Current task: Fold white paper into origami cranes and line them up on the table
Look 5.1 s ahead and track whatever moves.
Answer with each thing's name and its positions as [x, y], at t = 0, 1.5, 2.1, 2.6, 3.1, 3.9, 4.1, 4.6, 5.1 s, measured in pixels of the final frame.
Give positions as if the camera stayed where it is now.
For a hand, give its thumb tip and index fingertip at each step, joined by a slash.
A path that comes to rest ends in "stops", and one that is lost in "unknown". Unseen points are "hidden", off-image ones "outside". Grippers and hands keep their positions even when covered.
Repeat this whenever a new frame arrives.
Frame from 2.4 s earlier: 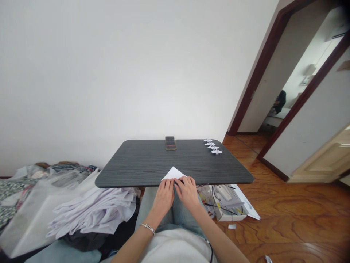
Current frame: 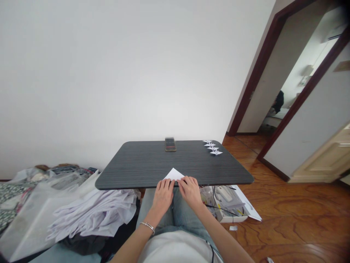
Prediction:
left hand: [171, 190]/[175, 180] [170, 180]/[173, 178] [164, 177]/[167, 167] [176, 179]/[175, 180] [175, 180]/[175, 180] [176, 181]/[175, 181] [176, 181]/[175, 181] [164, 179]/[163, 184] [167, 180]/[168, 184]
right hand: [180, 184]/[177, 181] [194, 181]/[190, 179] [181, 176]/[180, 181] [178, 178]/[178, 182] [177, 180]/[178, 184] [180, 178]/[181, 184] [180, 178]/[181, 185] [183, 178]/[185, 185] [180, 180]/[183, 187]

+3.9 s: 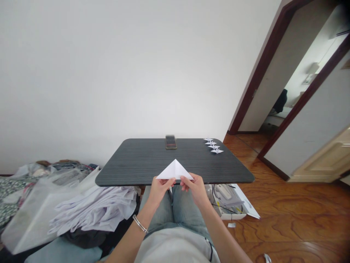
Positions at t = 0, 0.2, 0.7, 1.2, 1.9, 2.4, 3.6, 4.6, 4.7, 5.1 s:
left hand: [177, 179]/[175, 179] [177, 179]/[176, 179] [164, 177]/[164, 181] [167, 178]/[168, 181] [172, 178]/[172, 182] [170, 177]/[169, 180] [169, 179]/[162, 170] [167, 177]/[165, 174] stops
right hand: [180, 176]/[181, 182] [180, 176]/[182, 183] [184, 176]/[186, 183] [181, 178]/[183, 185] [174, 181]/[173, 185] [182, 178]/[184, 184] [184, 175]/[184, 184] [182, 178]/[181, 181] stops

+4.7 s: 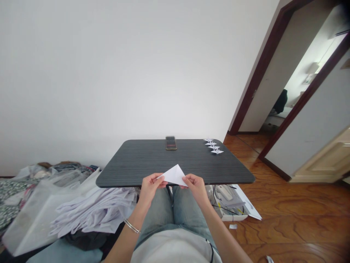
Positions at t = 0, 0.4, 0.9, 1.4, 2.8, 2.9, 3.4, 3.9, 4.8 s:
left hand: [166, 177]/[166, 175] [165, 176]/[164, 173] [169, 178]/[165, 172] [164, 177]/[163, 172] [159, 172]/[163, 168] [157, 171]/[163, 166] [177, 179]/[175, 172] [169, 175]/[163, 183] [170, 175]/[170, 172]
right hand: [182, 177]/[182, 182] [183, 176]/[183, 182] [182, 178]/[182, 183] [185, 177]/[182, 174] [185, 176]/[185, 181] [186, 174]/[186, 181] [187, 173]/[189, 179] [190, 172]/[191, 180] [182, 178]/[186, 185]

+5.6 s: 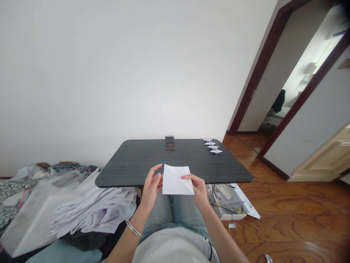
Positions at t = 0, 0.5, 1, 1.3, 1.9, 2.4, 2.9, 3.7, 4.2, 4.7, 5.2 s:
left hand: [163, 174]/[163, 165] [168, 182]/[171, 180] [167, 183]/[171, 183] [167, 184]/[171, 183] [171, 185]/[175, 183] [174, 187]/[180, 178] [171, 185]/[174, 179] [170, 178]/[172, 178] [176, 178]/[167, 174] [177, 176]/[168, 172] [176, 175]/[175, 174]
right hand: [184, 182]/[182, 179] [181, 185]/[181, 180] [185, 184]/[186, 184] [186, 183]/[186, 185] [182, 186]/[181, 186] [180, 187]/[179, 184] [182, 184]/[181, 184] [183, 177]/[181, 176] stops

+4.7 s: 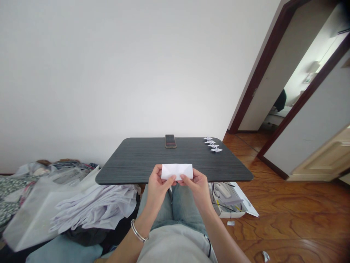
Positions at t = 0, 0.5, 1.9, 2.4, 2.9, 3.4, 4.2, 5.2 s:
right hand: [180, 175]/[180, 172] [181, 173]/[180, 174] [181, 174]/[185, 176] [181, 173]/[183, 173] [182, 174]/[185, 174] [183, 173]/[184, 176] [181, 174]/[181, 172] [182, 173]/[189, 160]

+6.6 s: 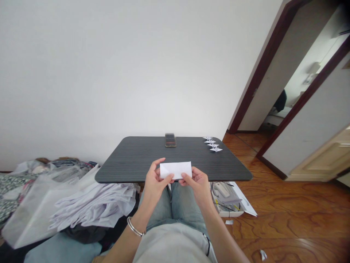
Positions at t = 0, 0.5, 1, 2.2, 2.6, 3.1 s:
left hand: [176, 174]/[165, 159] [175, 174]/[165, 158] [174, 172]/[165, 162] [172, 171]/[164, 160] [169, 170]/[160, 158] [175, 174]/[166, 161]

